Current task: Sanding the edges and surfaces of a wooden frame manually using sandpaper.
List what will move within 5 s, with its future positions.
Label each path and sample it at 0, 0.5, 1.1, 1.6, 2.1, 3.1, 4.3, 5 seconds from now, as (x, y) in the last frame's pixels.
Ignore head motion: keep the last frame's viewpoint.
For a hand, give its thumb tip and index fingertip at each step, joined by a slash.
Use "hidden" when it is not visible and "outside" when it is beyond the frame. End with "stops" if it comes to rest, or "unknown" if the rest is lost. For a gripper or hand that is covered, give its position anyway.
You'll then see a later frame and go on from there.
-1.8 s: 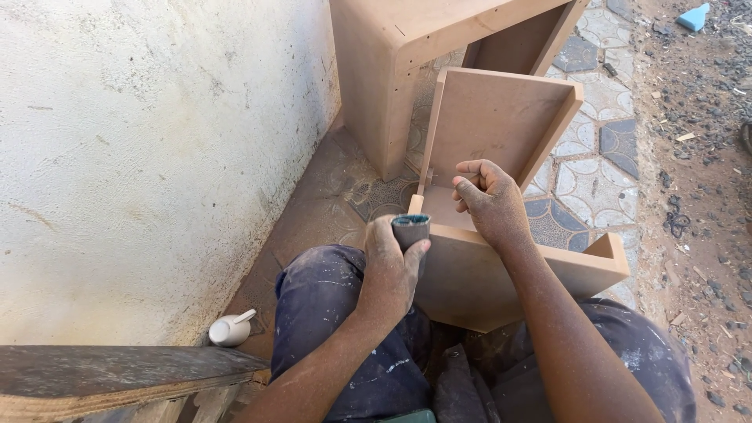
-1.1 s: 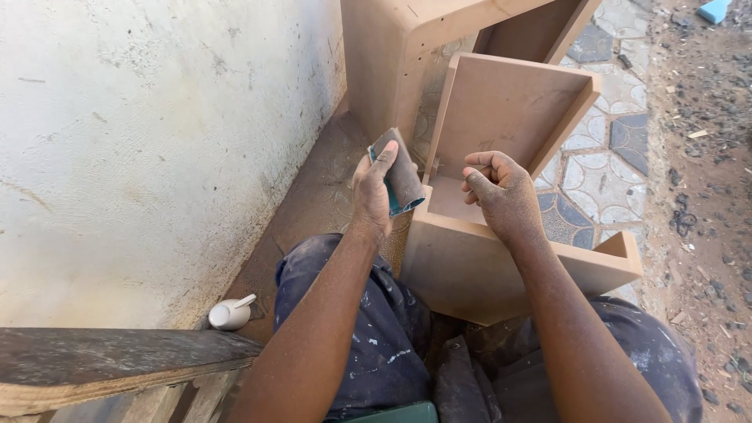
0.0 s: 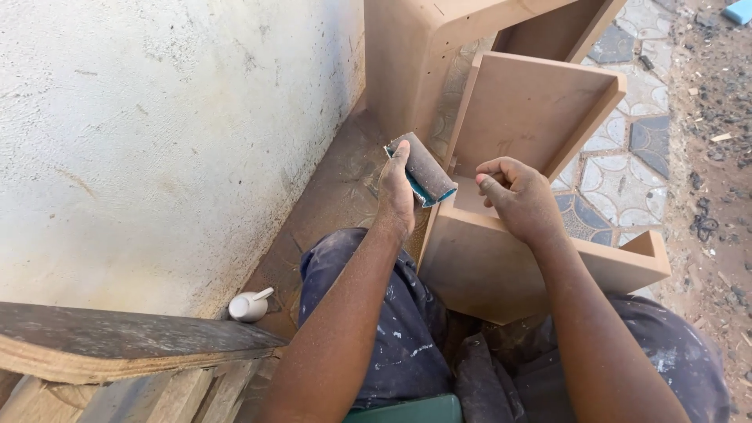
folded sandpaper with teal backing: (423, 172) (420, 177) (430, 199) (434, 178) (470, 161) (469, 175) (469, 174) (479, 163)
left hand: (401, 143)/(408, 149) (400, 155)/(406, 169) (431, 170)/(435, 185) (427, 150)/(432, 151) (438, 162)/(443, 164) (450, 190)/(454, 180) (432, 167)/(444, 174) (446, 165)/(462, 201)
right hand: (483, 182)/(478, 175) (491, 178)/(483, 172) outside/(674, 266) (475, 198)/(478, 187) (496, 181)/(485, 160) (468, 193)/(478, 175) (466, 193)/(482, 168) (483, 177)/(492, 151)

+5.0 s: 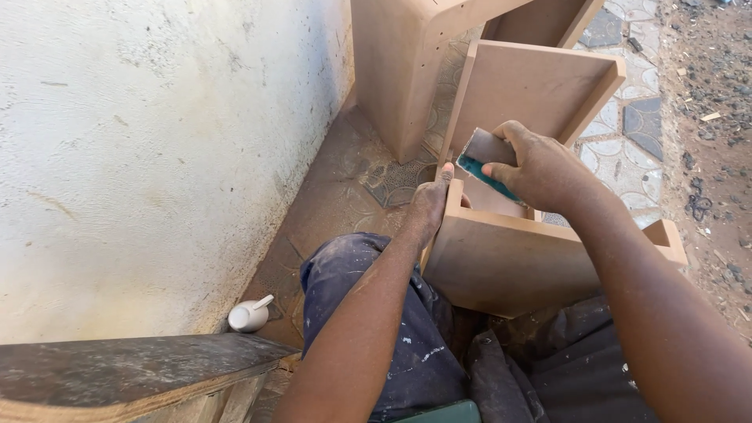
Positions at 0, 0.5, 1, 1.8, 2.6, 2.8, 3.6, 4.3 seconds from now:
folded sandpaper with teal backing: (486, 160) (461, 179) (458, 154) (475, 181) (483, 177) (496, 152) (466, 190) (444, 194)
left hand: (450, 163)/(468, 199) (439, 194)/(445, 195) (456, 175)/(461, 189) (455, 179)/(457, 191) (462, 172)/(465, 185) (457, 175)/(458, 190) (457, 174)/(465, 188) (450, 170)/(460, 192)
right hand: (492, 174)/(499, 147) (455, 198)/(472, 165) (454, 178)/(476, 148) (457, 203)/(460, 176) (463, 203)/(468, 173) (485, 157)/(498, 134) (453, 197)/(476, 179) (435, 207)/(459, 181)

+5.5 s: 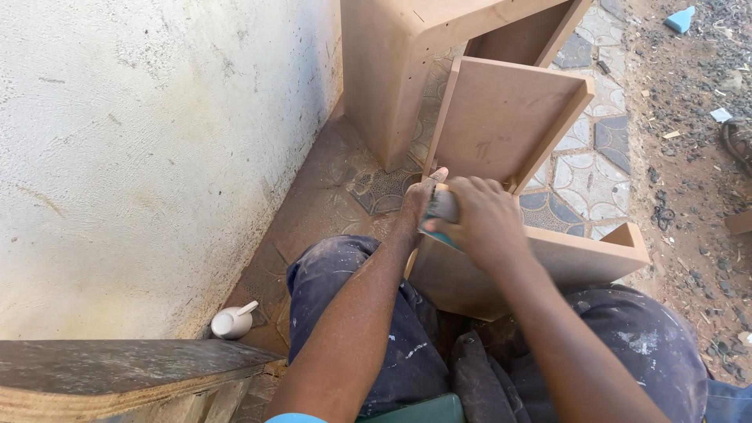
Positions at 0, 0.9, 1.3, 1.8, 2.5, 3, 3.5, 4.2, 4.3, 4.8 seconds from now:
folded sandpaper with teal backing: (441, 214) (445, 199) (474, 193) (462, 206) (464, 204) (460, 204) (465, 191) (465, 181) (468, 177) (497, 159)
left hand: (436, 167)/(444, 188) (440, 171)/(447, 190) (429, 174)/(437, 189) (438, 172)/(445, 186) (439, 171)/(444, 184) (439, 172)/(447, 183) (437, 172)/(447, 183) (435, 171)/(445, 191) (434, 169)/(447, 191) (442, 195)/(438, 177)
right hand: (439, 230)/(454, 200) (434, 210)/(451, 188) (461, 203)/(479, 184) (434, 206)/(465, 187) (434, 204)/(464, 187) (426, 203)/(456, 188) (432, 194)/(462, 180) (448, 182)/(478, 172) (454, 178)/(483, 166) (479, 148)/(504, 146)

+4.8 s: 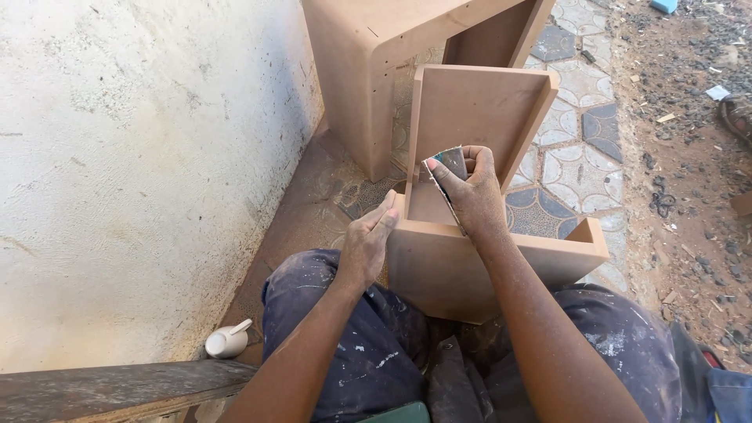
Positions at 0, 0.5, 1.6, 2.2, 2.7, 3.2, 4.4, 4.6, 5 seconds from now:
folded sandpaper with teal backing: (448, 172) (443, 171) (438, 179) (421, 191) (413, 196) (420, 197) (412, 207) stops
left hand: (395, 213)/(394, 194) (400, 219)/(398, 196) (370, 184)/(389, 192) (375, 186)/(387, 187) (379, 188)/(384, 200) (395, 192)/(393, 214) (396, 196)/(394, 205) (395, 196)/(391, 204) (391, 193)/(388, 203)
right hand: (427, 164)/(456, 158) (423, 171)/(455, 158) (435, 203)/(440, 169) (415, 206)/(429, 180) (406, 214)/(413, 187) (422, 198)/(441, 169) (425, 204)/(424, 184) (420, 203)/(423, 181) (419, 193)/(448, 164)

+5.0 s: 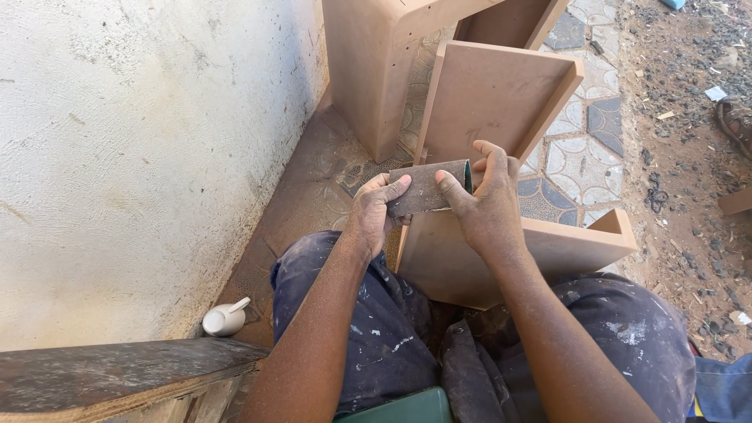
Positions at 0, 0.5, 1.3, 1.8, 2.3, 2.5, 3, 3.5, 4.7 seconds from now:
folded sandpaper with teal backing: (429, 188) (428, 188) (426, 187) (424, 189) (427, 189) (439, 183) (414, 194) (411, 205) (476, 150)
left hand: (409, 174)/(404, 184) (410, 171)/(404, 182) (408, 172)/(406, 182) (407, 171)/(406, 180) (408, 173)/(408, 182) (372, 160)/(400, 179) (350, 156)/(404, 172) (349, 156)/(398, 173) (431, 188)/(433, 183)
right hand: (440, 175)/(472, 147) (441, 181)/(455, 158) (438, 182)/(447, 160) (438, 183)/(446, 162) (428, 186)/(446, 160) (445, 183)/(452, 157) (425, 191)/(423, 168) (425, 195)/(419, 175) (491, 146)/(495, 134)

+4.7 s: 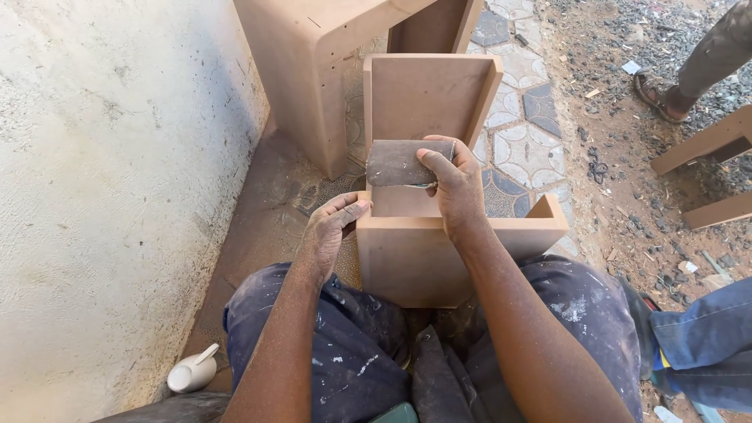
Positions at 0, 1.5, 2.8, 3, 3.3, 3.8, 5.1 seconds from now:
folded sandpaper with teal backing: (407, 162) (393, 164) (396, 191) (383, 196) (373, 185) (377, 191) (379, 189)
left hand: (368, 205)/(372, 199) (311, 177)/(349, 182) (358, 198)/(367, 189) stops
right hand: (418, 157)/(423, 143) (403, 162)/(413, 147) (418, 191)/(396, 182) (399, 204)/(373, 183) (378, 203)/(371, 150) stops

